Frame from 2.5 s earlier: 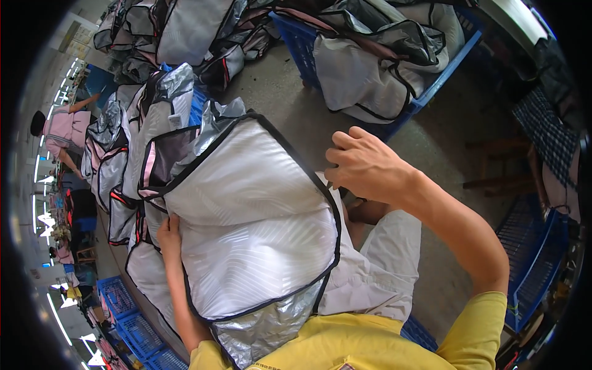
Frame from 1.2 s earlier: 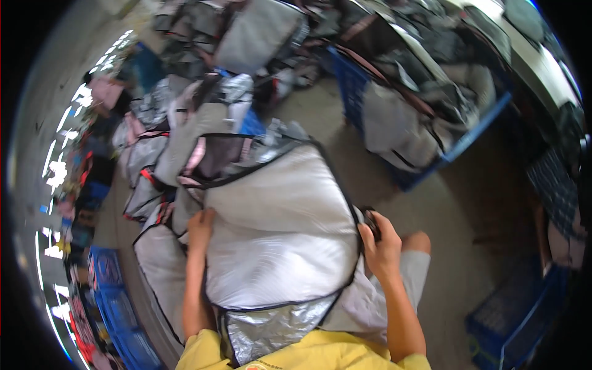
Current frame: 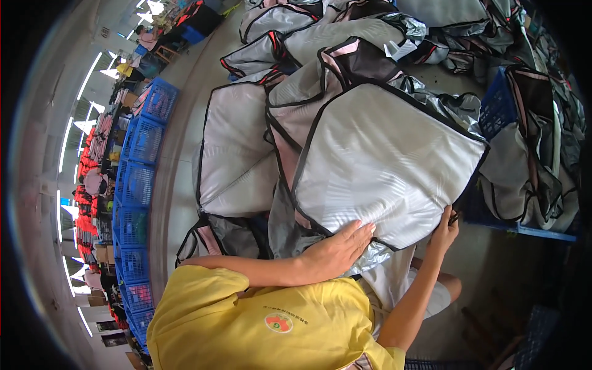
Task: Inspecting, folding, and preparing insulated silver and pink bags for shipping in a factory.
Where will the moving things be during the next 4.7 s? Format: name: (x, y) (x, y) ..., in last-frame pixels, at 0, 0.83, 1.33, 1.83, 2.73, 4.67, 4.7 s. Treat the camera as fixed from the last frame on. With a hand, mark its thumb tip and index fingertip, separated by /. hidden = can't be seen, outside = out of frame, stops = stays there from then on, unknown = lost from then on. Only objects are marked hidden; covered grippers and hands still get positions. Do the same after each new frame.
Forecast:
silver insulated bag with black trim: (375, 162) (384, 167) (414, 153) (402, 147) (408, 171) (439, 190) (439, 192)
small black thread snips: (453, 218) (452, 225) (437, 228) (456, 232) (486, 237) (440, 299) (442, 302)
left hand: (353, 257)/(369, 236) (362, 360)/(405, 355) (421, 101)/(385, 77) (359, 334)/(376, 334) (385, 261)/(412, 242) (418, 259)/(435, 254) (417, 256)/(433, 256)
right hand: (450, 208)/(443, 210) (448, 214)/(441, 220) (432, 214)/(426, 217) (522, 129)/(502, 136) (481, 223)/(479, 221) (441, 284)/(435, 283) (445, 288)/(437, 288)

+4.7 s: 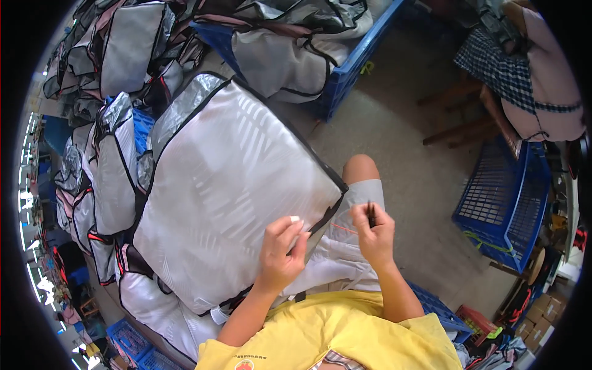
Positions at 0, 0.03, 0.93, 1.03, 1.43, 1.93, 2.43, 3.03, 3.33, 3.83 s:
silver insulated bag with black trim: (231, 190) (233, 189) (227, 191) (223, 190) (202, 189) (205, 186) (214, 206) (243, 191) (210, 218) (229, 204)
small black thread snips: (371, 216) (377, 213) (489, 333) (488, 339) (360, 163) hidden hidden hidden hidden hidden
left hand: (304, 234)/(299, 221) (300, 234)/(300, 223) (296, 236)/(305, 225) (298, 237)/(305, 225) (243, 203)/(228, 181) (256, 199)/(246, 179) (257, 191)/(245, 169) (272, 284)/(264, 276) (205, 302)/(210, 294) (190, 282)/(200, 280)
right hand: (352, 210)/(348, 216) (360, 206)/(357, 214) outside/(469, 354) outside (372, 132)/(335, 118) (270, 73)/(274, 72) (284, 84)/(291, 87) (284, 72)/(297, 67) (293, 80)/(304, 75) (356, 99)/(362, 95)

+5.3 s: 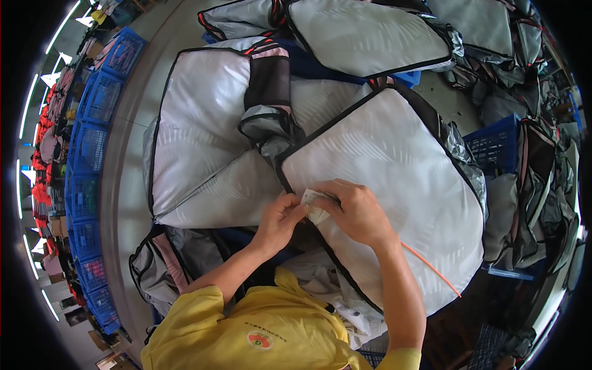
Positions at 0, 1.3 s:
left hand: (307, 206)/(306, 209) (291, 209)/(294, 205)

